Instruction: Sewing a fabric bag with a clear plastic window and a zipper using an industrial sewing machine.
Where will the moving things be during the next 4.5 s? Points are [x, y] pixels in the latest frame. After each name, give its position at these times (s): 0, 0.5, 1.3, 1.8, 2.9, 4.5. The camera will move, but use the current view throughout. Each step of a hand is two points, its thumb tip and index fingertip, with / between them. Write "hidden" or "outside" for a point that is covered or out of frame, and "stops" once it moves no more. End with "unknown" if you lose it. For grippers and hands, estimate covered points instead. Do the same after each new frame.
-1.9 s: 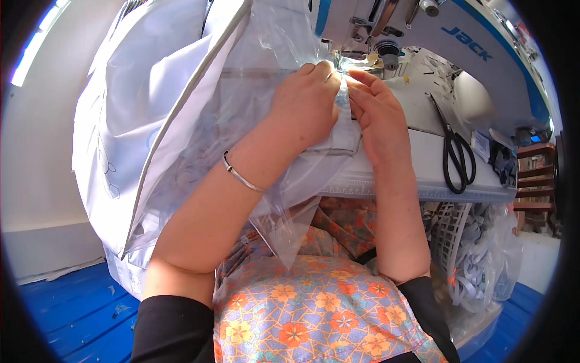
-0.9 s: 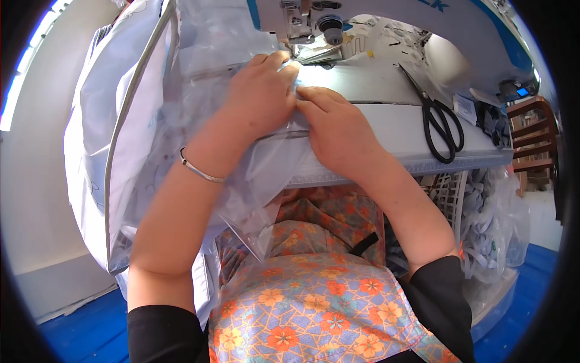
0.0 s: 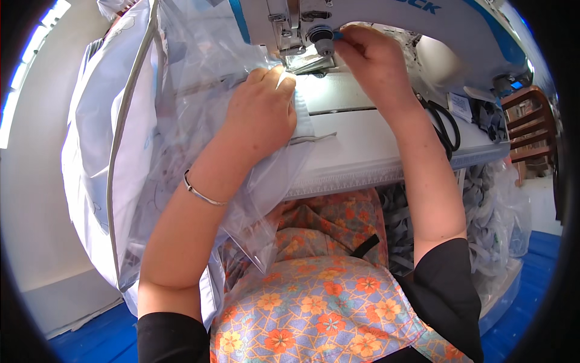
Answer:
white fabric bag with clear plastic window: [181, 118] [180, 125] [173, 135] [161, 144] [174, 132] [169, 126]
left hand: [285, 102]/[287, 85] [280, 137]/[280, 107] [278, 130]/[278, 125] [211, 156]/[230, 120] [274, 127]/[287, 105] [270, 98]/[276, 88]
right hand: [334, 47]/[335, 36] [321, 167]/[306, 150] [282, 178]/[270, 163] [286, 161]/[277, 141] [245, 200]/[236, 181] [275, 167]/[261, 159]

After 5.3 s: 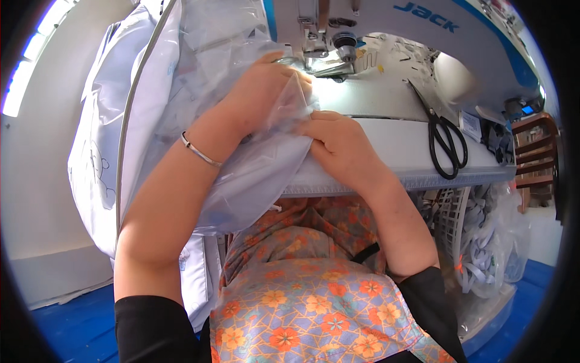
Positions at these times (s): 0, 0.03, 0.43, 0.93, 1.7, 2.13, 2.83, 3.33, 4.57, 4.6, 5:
white fabric bag with clear plastic window: [186, 104] [182, 105] [152, 124] [152, 118] [144, 135] [143, 111] [160, 123] [135, 125] [137, 130] [135, 132] [128, 137]
left hand: [291, 97]/[301, 82] [284, 91]/[293, 78] [261, 15]/[265, 13] [247, 23]/[259, 11] [193, 77]/[197, 67] [186, 86]/[190, 75] [198, 91]/[211, 78] [176, 87]/[188, 75] [190, 83]/[184, 58] [187, 84]/[181, 59] [177, 88]/[172, 64]
right hand: [311, 143]/[296, 133] [310, 143]/[295, 131] [299, 156]/[272, 138] [285, 151]/[269, 138] [295, 154]/[289, 148] [345, 310]/[339, 339] unknown

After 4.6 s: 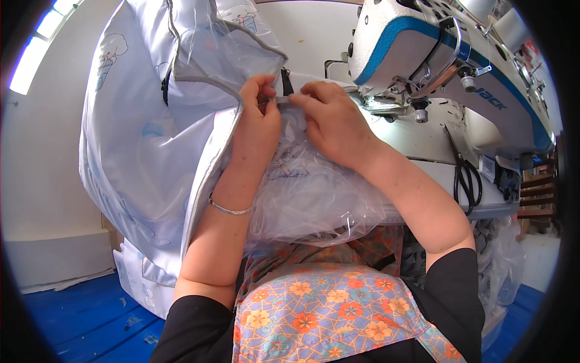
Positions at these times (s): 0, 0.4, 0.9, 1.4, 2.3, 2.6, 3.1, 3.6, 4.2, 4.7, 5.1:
white fabric bag with clear plastic window: [217, 132] [212, 135] [219, 132] [230, 140] [245, 144] [238, 140] [240, 134] [266, 141] [271, 141] [278, 139] [274, 134]
left hand: [273, 101]/[270, 79] [265, 102]/[263, 81] [269, 101]/[268, 81] [279, 132]/[279, 102] [226, 159]/[226, 159] [180, 73]/[179, 70] [212, 52]/[222, 42] [348, 167]/[341, 136] [355, 131]/[355, 126] [357, 105]/[350, 103] [362, 139]/[356, 137]
right hand: [314, 116]/[296, 96] [321, 129]/[303, 113] [315, 105]/[305, 83] [363, 185]/[360, 160] [301, 191]/[294, 178] [297, 183]/[298, 180] [337, 231]/[331, 225] [328, 236]/[316, 234] [313, 161]/[312, 150] [334, 132]/[336, 118] [302, 178]/[293, 166]

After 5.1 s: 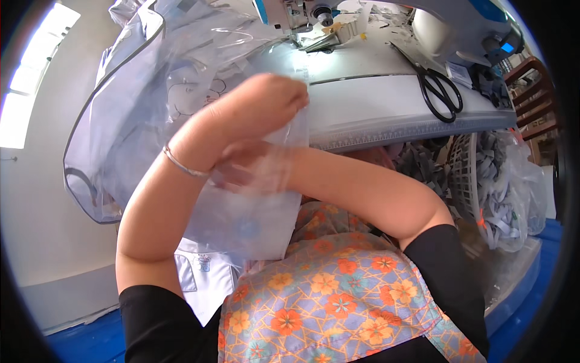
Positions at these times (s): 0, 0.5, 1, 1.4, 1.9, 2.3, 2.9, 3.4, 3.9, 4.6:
white fabric bag with clear plastic window: [190, 123] [193, 129] [184, 119] [181, 116] [194, 129] [179, 140] [191, 153] [188, 181] [177, 156] [175, 159]
left hand: [303, 94]/[299, 92] [289, 116]/[299, 86] [282, 116]/[299, 82] [277, 93]/[288, 71] [287, 225]/[269, 200] [203, 169]/[197, 159] [259, 215]/[238, 178] [266, 204]/[257, 203] [242, 153]/[263, 116] [290, 153]/[296, 115]
right hand: [248, 159]/[236, 147] [289, 190]/[278, 173] [300, 157]/[293, 147] [301, 124]/[288, 113] [293, 175]/[309, 143] [268, 185]/[254, 167] [323, 186]/[320, 175] [277, 178]/[264, 175] [309, 216]/[297, 210] [310, 237]/[292, 220]

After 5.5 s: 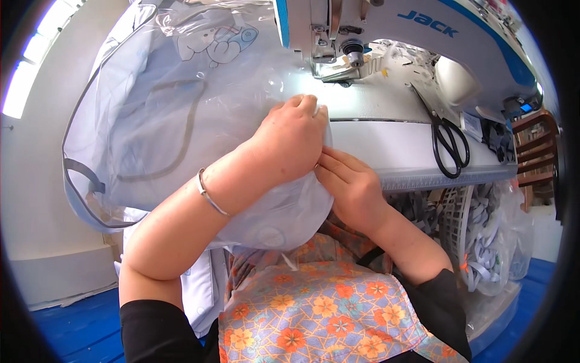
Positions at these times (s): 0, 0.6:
left hand: [314, 136]/[318, 111] [322, 158]/[332, 131]
right hand: [326, 183]/[317, 166] [322, 203]/[310, 186]

